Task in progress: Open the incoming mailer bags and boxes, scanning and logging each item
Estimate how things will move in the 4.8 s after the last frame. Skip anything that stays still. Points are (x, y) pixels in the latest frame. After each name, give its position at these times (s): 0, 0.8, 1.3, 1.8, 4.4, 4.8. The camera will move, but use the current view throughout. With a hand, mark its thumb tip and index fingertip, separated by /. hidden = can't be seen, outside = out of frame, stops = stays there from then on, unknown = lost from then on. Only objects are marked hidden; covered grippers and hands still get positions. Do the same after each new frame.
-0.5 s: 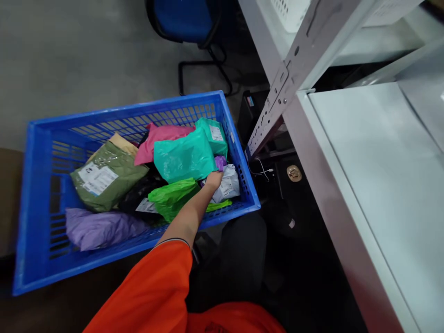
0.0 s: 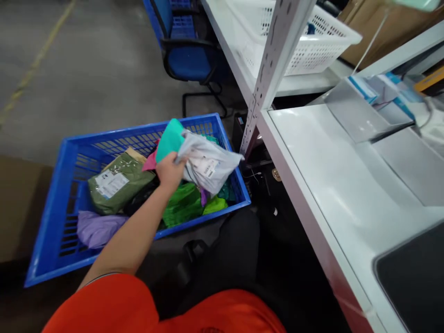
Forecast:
grey plastic mailer bag: (208, 163) hidden hidden outside hidden hidden

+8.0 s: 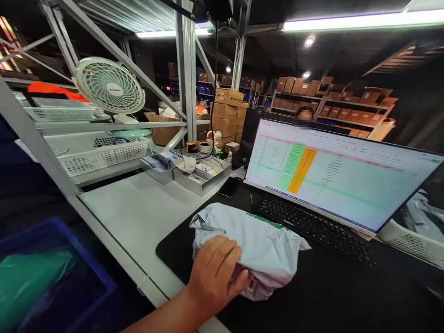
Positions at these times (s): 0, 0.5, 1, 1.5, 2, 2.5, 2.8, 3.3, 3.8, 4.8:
grey plastic mailer bag: (251, 247) (250, 252) (254, 253) (259, 256) (252, 271) (260, 303) (250, 275) (249, 275) (250, 277) (248, 279)
black utility knife: hidden (231, 217) (287, 249) (338, 279) hidden hidden hidden hidden hidden hidden
taped brown cardboard box: hidden hidden hidden (245, 245) (245, 245) (245, 245) (245, 245) (245, 245) (230, 241) (262, 250)
left hand: (244, 265)/(243, 249) (236, 274)/(239, 257) (246, 259)/(242, 255) (249, 263)/(252, 268) (237, 301)/(219, 303) (233, 301)/(215, 313) outside/(202, 318) (206, 297)/(203, 256) (202, 284)/(201, 254) (271, 305)/(273, 314)

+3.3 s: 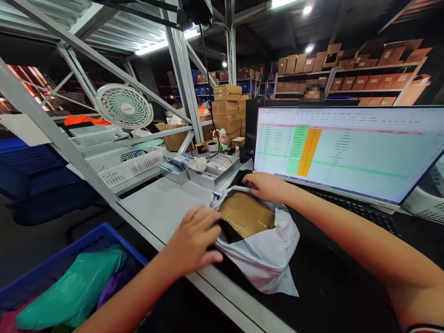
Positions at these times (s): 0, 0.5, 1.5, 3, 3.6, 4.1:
grey plastic mailer bag: (262, 248) (266, 253) (256, 252) (260, 266) stops
black utility knife: hidden hidden hidden (355, 247) (288, 269) (297, 265)
taped brown cardboard box: (246, 216) (239, 219) (264, 220) (289, 228) (283, 258) (287, 263)
left hand: (223, 260)/(219, 234) (223, 257)/(220, 235) (282, 268)/(283, 274) (256, 243)/(258, 229) (262, 267)/(262, 262) (265, 268)/(263, 265)
right hand: (251, 189)/(244, 182) (246, 210)/(246, 207) (291, 238)/(291, 235) (358, 257)/(356, 255) (319, 288)/(299, 264) (333, 287)/(306, 258)

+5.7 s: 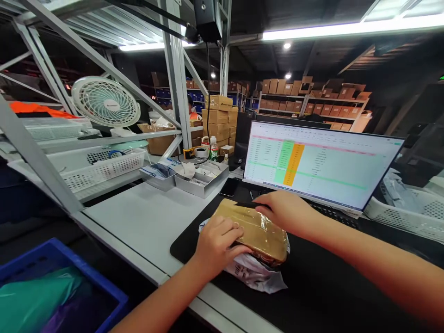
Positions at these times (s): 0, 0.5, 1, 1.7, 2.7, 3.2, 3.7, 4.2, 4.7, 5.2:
black utility knife: (253, 199) (247, 218) (313, 224) hidden hidden hidden hidden hidden hidden hidden
taped brown cardboard box: (250, 232) (247, 234) (250, 230) (251, 229) (255, 226) (253, 230) (249, 238) (250, 237) (259, 244) (246, 247)
clear bubble wrap sleeve: hidden hidden hidden hidden (256, 217) (256, 217) (256, 217) (256, 217) (256, 217) (245, 230)
left hand: (253, 248)/(243, 232) (249, 247)/(242, 232) (254, 246)/(244, 229) (256, 237)/(237, 234) (247, 229)/(241, 215) (242, 228)/(228, 235) (240, 269)/(232, 248) (238, 262)/(230, 272) (228, 224)/(225, 223) unknown
right hand: (259, 208)/(256, 209) (260, 215)/(263, 221) (319, 226)/(315, 225) (278, 217)/(275, 206) (254, 200)/(254, 206) (253, 202)/(251, 208) (255, 203)/(257, 214) (261, 232)/(260, 235) (303, 252)/(310, 260) (269, 243)/(257, 224)

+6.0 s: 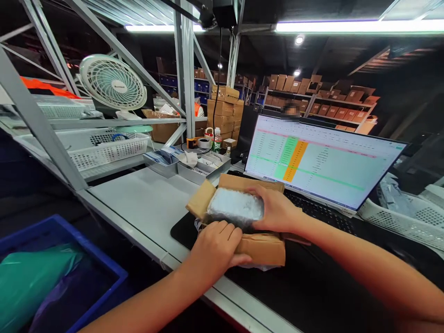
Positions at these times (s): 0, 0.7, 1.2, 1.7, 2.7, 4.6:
grey plastic mailer bag: (253, 266) (221, 224) (195, 227) stops
taped brown cardboard box: (243, 229) (208, 184) (195, 193) stops
clear bubble wrap sleeve: (236, 207) (260, 209) (270, 210) (257, 213) hidden (193, 191)
white and light blue product box: (234, 211) (253, 244) (271, 278) (269, 281) (236, 236) (270, 247)
left hand: (252, 255)/(235, 241) (228, 204)/(211, 208) (258, 273)/(265, 237) (249, 305)/(262, 273) (219, 263)/(208, 231) (269, 216)/(271, 206)

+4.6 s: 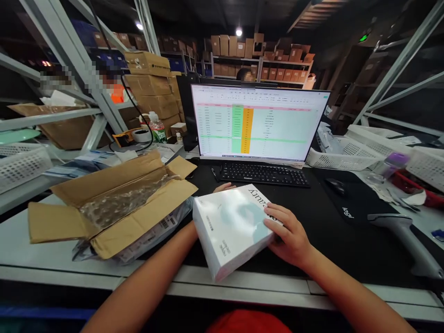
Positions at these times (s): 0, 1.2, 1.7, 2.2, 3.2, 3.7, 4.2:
grey barcode scanner: (404, 237) (399, 233) (325, 239) (324, 238) (384, 221) stops
white and light blue product box: (232, 227) (246, 212) (241, 209) (241, 209) (265, 220) (263, 217) (263, 221)
left hand: (228, 197)/(230, 186) (238, 215)/(230, 204) (234, 209)/(226, 203) (234, 208)/(226, 203) (237, 242)/(242, 203) (242, 242)/(242, 206) (236, 222)/(235, 206)
right hand: (269, 234)/(264, 222) (390, 234)/(396, 238) (327, 261)/(325, 255) (324, 257)/(318, 245) unknown

